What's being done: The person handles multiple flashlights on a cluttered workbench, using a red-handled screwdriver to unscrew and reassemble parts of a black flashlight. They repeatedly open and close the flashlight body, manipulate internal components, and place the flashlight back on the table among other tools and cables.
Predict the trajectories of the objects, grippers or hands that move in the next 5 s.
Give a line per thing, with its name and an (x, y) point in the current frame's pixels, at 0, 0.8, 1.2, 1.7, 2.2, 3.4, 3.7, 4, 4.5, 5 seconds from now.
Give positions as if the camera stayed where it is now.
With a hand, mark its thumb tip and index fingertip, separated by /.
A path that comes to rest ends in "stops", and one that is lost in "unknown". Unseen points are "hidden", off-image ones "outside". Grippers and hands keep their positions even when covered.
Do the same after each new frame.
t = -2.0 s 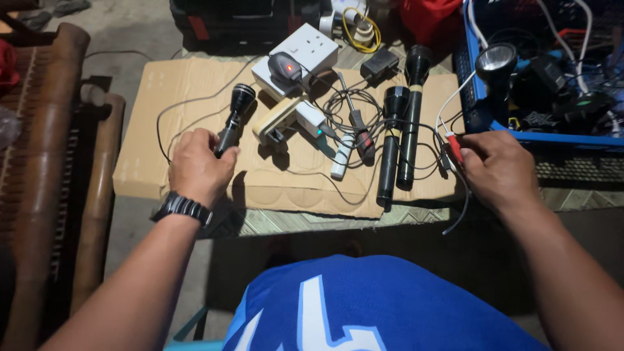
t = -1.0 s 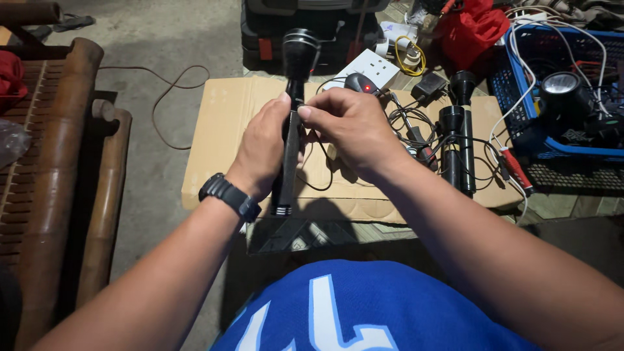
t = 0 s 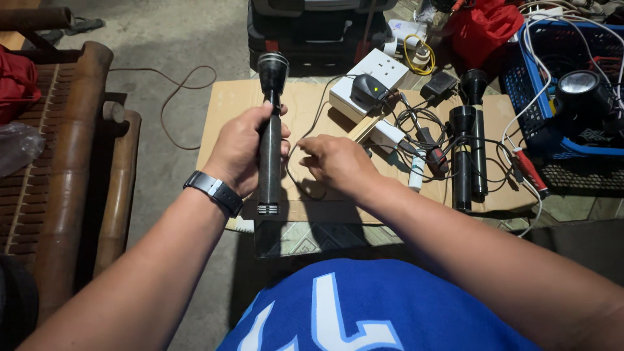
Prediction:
black flashlight with silver rings: (271, 135) (356, 128) (389, 102) (403, 103) (404, 109) (425, 120) (420, 123) (419, 121) (433, 115) (439, 121)
red-handled screwdriver: (527, 168) (522, 161) (600, 176) (610, 105) (587, 111) outside outside outside outside outside
thin black charger cable: (291, 161) (357, 120) stops
left hand: (267, 102)/(285, 111) (353, 102)/(365, 110) (402, 89)/(406, 70) (427, 105)/(418, 70) (427, 118)/(421, 74) (449, 123)/(443, 89) (447, 133)/(442, 90) (443, 134)/(439, 89) (447, 136)/(452, 85) (454, 119)/(453, 91)
right hand: (306, 160)/(299, 140) (515, 171)/(525, 159) (577, 191)/(583, 169) (495, 127)/(486, 100) (494, 130)/(482, 108) (522, 138)/(512, 114) (512, 142)/(501, 122) (508, 143)/(502, 121) (524, 162)/(523, 131) (526, 155)/(531, 124)

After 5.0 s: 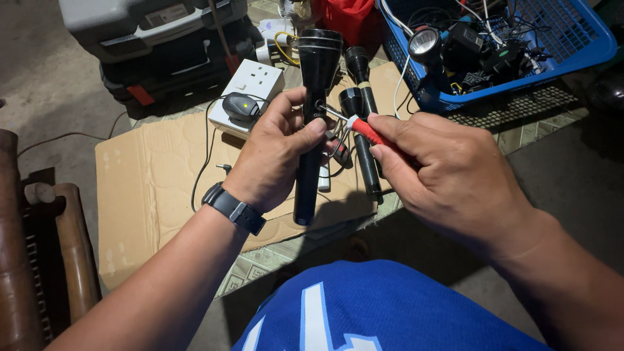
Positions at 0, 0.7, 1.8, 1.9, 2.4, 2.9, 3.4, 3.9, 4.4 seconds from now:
black flashlight with silver rings: (313, 127) (319, 116) (316, 115) (322, 114) (335, 116) (337, 113) (340, 114) (347, 89) (353, 86)
red-handled screwdriver: (373, 136) (430, 139) (449, 111) (429, 108) (439, 84) (433, 90) (429, 98) (507, 115) (521, 125)
left hand: (321, 123)/(319, 93) (330, 141)/(329, 92) (260, 55)/(321, 77) (256, 55)/(321, 76) (274, 55)/(337, 77) (282, 49)/(341, 77) (291, 47)/(347, 75) (315, 40)/(370, 75) (295, 22)/(366, 58)
right hand: (372, 150)/(366, 118) (468, 162)/(424, 115) (396, 115)/(397, 97) (378, 117)/(379, 105) (384, 81)/(382, 78) (378, 86)/(375, 82) (380, 94)/(379, 88) (459, 100)/(455, 90) (487, 108)/(473, 105)

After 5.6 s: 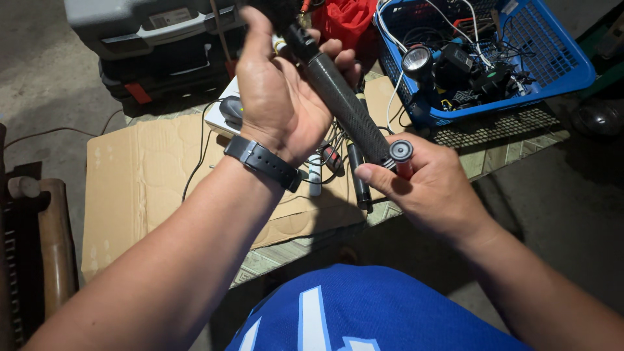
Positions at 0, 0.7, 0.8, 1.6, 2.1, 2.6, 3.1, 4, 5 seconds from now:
black flashlight with silver rings: (322, 73) (312, 103) (316, 106) (329, 120) (336, 121) (336, 120) (310, 118) (276, 151) (338, 114)
red-handled screwdriver: (404, 166) (454, 40) (452, 15) (426, 27) (438, 33) (434, 31) (478, 57) (421, 125) (469, 111)
left hand: (241, 15)/(312, 36) (316, 61)/(322, 71) (321, 65)/(328, 75) (344, 80)/(349, 86) (350, 84)/(361, 90) (357, 85)/(362, 94) (314, 76)/(319, 86) (274, 188)/(299, 160) (351, 84)/(354, 91)
right hand: (362, 171)/(369, 166) (438, 64)/(422, 52) (454, 29)/(428, 22) (369, 49)/(368, 53) (368, 55)/(378, 52) (366, 56)/(383, 44) (411, 64)/(410, 67) (372, 146)/(366, 145) (425, 124)/(418, 115)

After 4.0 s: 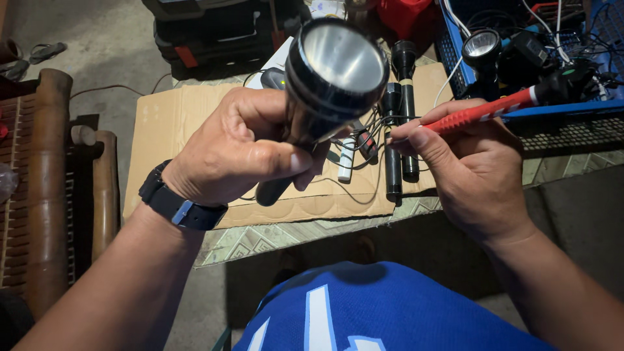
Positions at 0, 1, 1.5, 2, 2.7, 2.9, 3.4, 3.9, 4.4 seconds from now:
black flashlight with silver rings: (307, 122) (382, 91) (389, 107) (405, 100) (424, 91) (430, 87) (435, 82) (398, 100) (318, 142)
red-handled screwdriver: (478, 113) outside hidden hidden hidden hidden hidden hidden (484, 72)
left hand: (300, 162)/(331, 136) (401, 57)/(404, 67) (383, 52)/(412, 76) (400, 48)/(426, 69) (424, 42)/(445, 58) (434, 38)/(454, 58) (434, 44)/(448, 65) (383, 60)/(415, 67) (312, 98)/(326, 102)
right hand: (414, 132)/(407, 130) (483, 112)/(476, 101) (486, 46)/(490, 32) (490, 50)/(496, 34) (514, 59)/(528, 44) (510, 69)/(528, 49) (494, 93)/(531, 69) (492, 82)/(501, 64) (438, 89)/(443, 89)

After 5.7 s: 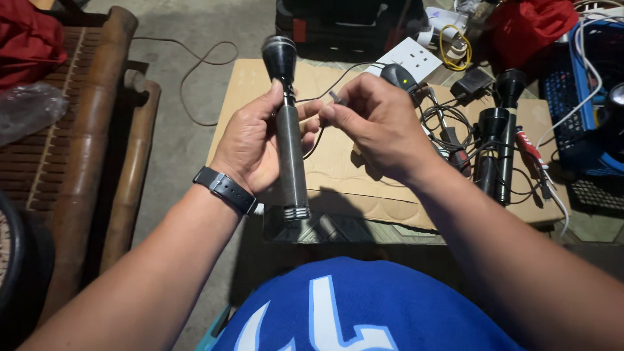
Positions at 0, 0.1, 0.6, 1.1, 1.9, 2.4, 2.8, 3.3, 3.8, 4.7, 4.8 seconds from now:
black flashlight with silver rings: (288, 127) (290, 124) (313, 120) (322, 119) (320, 113) (345, 113) (364, 119) (365, 132) (368, 132) (407, 145) (409, 142)
red-handled screwdriver: (529, 149) (529, 149) (529, 149) (529, 149) (529, 149) (529, 149) (529, 149) (546, 152) (528, 129) outside outside
thin black charger cable: (314, 148) (311, 165) (338, 174) (348, 171) (339, 184) (352, 178) (368, 189) (373, 191) (375, 196) (379, 92) (378, 91)
left hand: (272, 82)/(303, 97) (277, 74)/(304, 91) (298, 77)/(320, 88) (310, 76)/(332, 83) (317, 76)/(337, 89) (337, 119)/(362, 100) (373, 109)/(385, 96) (388, 110)/(387, 107) (390, 107)/(390, 102) (423, 169)/(423, 122) (434, 159)/(425, 111)
right hand: (331, 110)/(339, 109) (336, 101)/(344, 97) (341, 113)/(340, 110) (335, 107)/(334, 98) (328, 113)/(336, 116) (395, 159)/(403, 132) (570, 168)/(572, 158) (527, 167)/(536, 163) (511, 146)/(514, 146) (564, 158)/(570, 143) (553, 168)/(562, 150)

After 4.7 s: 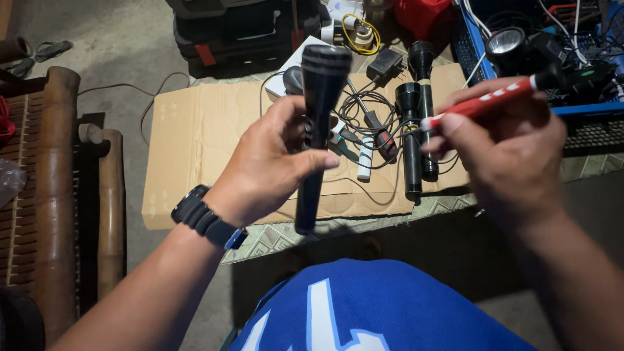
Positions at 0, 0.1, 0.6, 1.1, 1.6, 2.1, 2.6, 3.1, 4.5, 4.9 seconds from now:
black flashlight with silver rings: (316, 138) (318, 136) (320, 125) (273, 135) (253, 135) (236, 130) (266, 128) (291, 122) (303, 126) (306, 129)
red-handled screwdriver: (483, 102) (465, 116) (511, 73) (493, 77) (422, 50) (364, 43) (358, 62) (388, 74) (407, 73) (405, 81)
thin black charger cable: (262, 98) (260, 96) (264, 88) (332, 164) (267, 146) (228, 197) (271, 205) (293, 203) (301, 199) (303, 203)
left hand: (336, 158)/(326, 114) (343, 147)/(326, 103) (339, 115)/(332, 86) (266, 84)/(286, 101) (223, 70)/(263, 87) (184, 77)/(244, 86) (224, 69)/(284, 84) (253, 65)/(307, 84) (269, 58)/(317, 84) (276, 64)/(322, 90)
right hand: (455, 119)/(458, 104) (429, 133)/(434, 114) (452, 75)/(452, 57) (453, 77)/(432, 77) (395, 63)/(375, 63) (342, 62)/(335, 48) (331, 83)/(344, 48) (348, 94)/(370, 65) (363, 88)/(377, 55) (360, 96)/(376, 70)

